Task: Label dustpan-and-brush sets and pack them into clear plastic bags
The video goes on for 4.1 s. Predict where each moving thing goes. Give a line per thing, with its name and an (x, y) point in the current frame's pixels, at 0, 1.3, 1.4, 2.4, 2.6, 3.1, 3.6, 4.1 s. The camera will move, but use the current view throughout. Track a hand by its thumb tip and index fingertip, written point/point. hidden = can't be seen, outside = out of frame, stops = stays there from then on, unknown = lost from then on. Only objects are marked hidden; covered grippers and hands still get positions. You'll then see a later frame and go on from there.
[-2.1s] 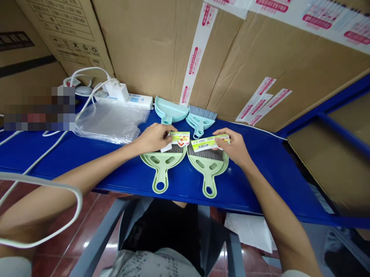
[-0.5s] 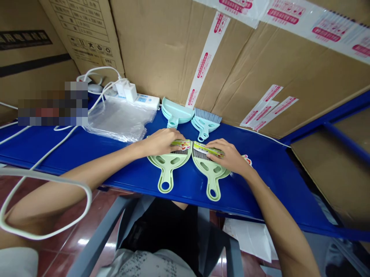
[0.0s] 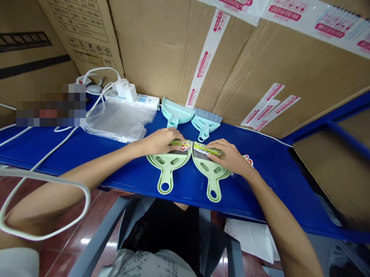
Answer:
right hand: (208, 154)/(204, 150) (210, 156)/(205, 147) (210, 156)/(205, 147) (211, 155)/(207, 145) (212, 154)/(207, 145) (212, 154)/(207, 145) (217, 173)/(209, 142) (221, 187)/(209, 143)

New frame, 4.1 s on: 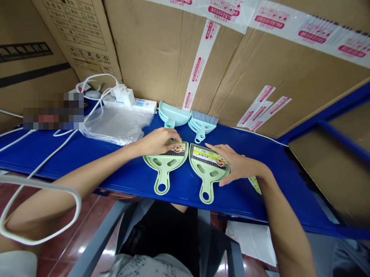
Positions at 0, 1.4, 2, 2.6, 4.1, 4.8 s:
green dustpan-and-brush set: (209, 169) (202, 144) (201, 142) (205, 146) (221, 133) (220, 132)
yellow-green label card: (209, 155) (210, 138) (211, 139) (219, 145) (235, 136) (233, 136)
left hand: (178, 144)/(181, 144) (189, 143)/(191, 132) (185, 149)/(189, 128) (187, 145)/(195, 134) (170, 131)/(174, 121) (155, 118)/(152, 110)
right hand: (218, 187)/(205, 144) (201, 160)/(210, 130) (216, 139)/(218, 128) (212, 148)/(213, 131) (227, 134)/(235, 123) (227, 134)/(235, 124)

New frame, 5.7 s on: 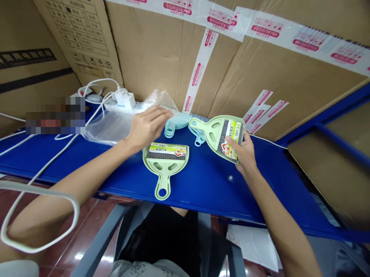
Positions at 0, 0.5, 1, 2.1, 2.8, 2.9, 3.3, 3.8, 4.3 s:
green dustpan-and-brush set: (220, 135) (219, 136) (218, 137) (238, 128) (237, 128) (237, 127) (213, 153) (197, 172) (179, 181)
yellow-green label card: (232, 139) (231, 140) (230, 140) (249, 135) (248, 135) (249, 134) (229, 150) (207, 164) (196, 174)
clear plastic bag: (149, 114) (169, 125) (171, 128) (173, 127) (175, 127) (184, 136) (163, 189) (157, 205) (147, 210)
left hand: (165, 119)/(174, 116) (175, 134)/(182, 134) (181, 146)/(184, 142) (163, 120)/(162, 116) (168, 117)/(165, 108) (172, 120)/(172, 119) (182, 157)/(179, 156) (184, 169)/(184, 167) (184, 140)/(181, 143)
right hand: (226, 137)/(234, 128) (224, 138)/(234, 129) (223, 139)/(233, 130) (242, 131)/(252, 125) (241, 131)/(251, 123) (241, 131)/(251, 123) (223, 156)/(222, 134) (202, 168)/(198, 149) (189, 180)/(188, 159)

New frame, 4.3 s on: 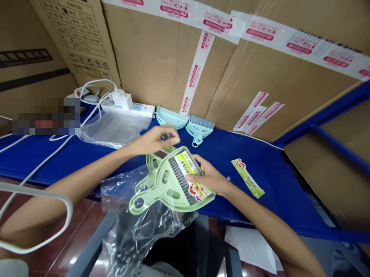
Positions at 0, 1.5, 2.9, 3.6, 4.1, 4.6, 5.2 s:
green dustpan-and-brush set: (175, 182) (184, 167) (199, 146) stops
yellow-green label card: (193, 175) (202, 163) (216, 149) (214, 146) stops
clear plastic bag: (142, 212) (160, 183) (187, 144) (190, 144) (191, 143) (193, 145) (195, 145)
left hand: (180, 141)/(178, 144) (181, 140)/(183, 141) (182, 136)/(187, 137) (178, 132)/(184, 135) stops
right hand: (185, 181)/(184, 160) (193, 166)/(197, 149) (208, 148)/(216, 138) (209, 150)/(210, 139) (222, 139)/(223, 130) (223, 140)/(225, 133) (228, 139)/(231, 134)

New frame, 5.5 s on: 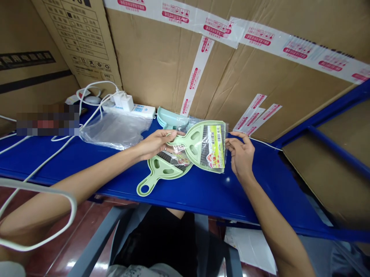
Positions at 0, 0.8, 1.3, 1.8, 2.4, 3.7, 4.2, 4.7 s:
green dustpan-and-brush set: (200, 145) (202, 158) (201, 160) (200, 165) (200, 162) (195, 143) stops
yellow-green label card: (214, 146) (216, 161) (216, 164) (215, 170) (214, 168) (210, 145) stops
clear plastic bag: (197, 145) (201, 157) (201, 159) (200, 164) (201, 161) (203, 146) stops
left hand: (180, 133)/(186, 136) (182, 140)/(189, 142) (183, 140)/(189, 144) (184, 142)/(189, 146) (183, 140)/(188, 145) (173, 128)/(180, 132) (176, 127)/(180, 133) (176, 127)/(180, 133)
right hand: (229, 139)/(233, 135) (223, 138)/(221, 140) (226, 138)/(223, 138) (220, 143)/(218, 143) (223, 141)/(223, 142) (224, 141)/(229, 138) (220, 144)/(219, 139) (215, 148)/(213, 138)

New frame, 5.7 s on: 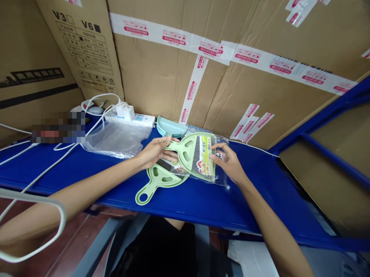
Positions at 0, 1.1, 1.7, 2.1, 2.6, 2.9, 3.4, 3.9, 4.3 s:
green dustpan-and-brush set: (193, 153) (194, 154) (194, 151) (193, 153) (220, 153) (217, 163) (214, 165) (221, 162) (224, 154)
yellow-green label card: (205, 155) (207, 155) (204, 153) (204, 155) (226, 151) (219, 155) (213, 157) (222, 156) (224, 148)
clear plastic bag: (199, 155) (201, 156) (201, 154) (199, 156) (222, 154) (218, 163) (214, 163) (221, 158) (223, 151)
left hand: (175, 137)/(178, 142) (174, 137)/(178, 142) (174, 136)/(178, 141) (175, 138)/(179, 143) (176, 141)/(181, 143) (179, 145)/(183, 147) (179, 147)/(183, 149) stops
right hand: (210, 155)/(212, 151) (209, 157)/(205, 146) (224, 145)/(229, 138) (206, 157)/(208, 146) (230, 147)/(228, 139) (224, 153)/(218, 149) (209, 166)/(211, 151) (215, 188)/(209, 155) (220, 170)/(218, 150)

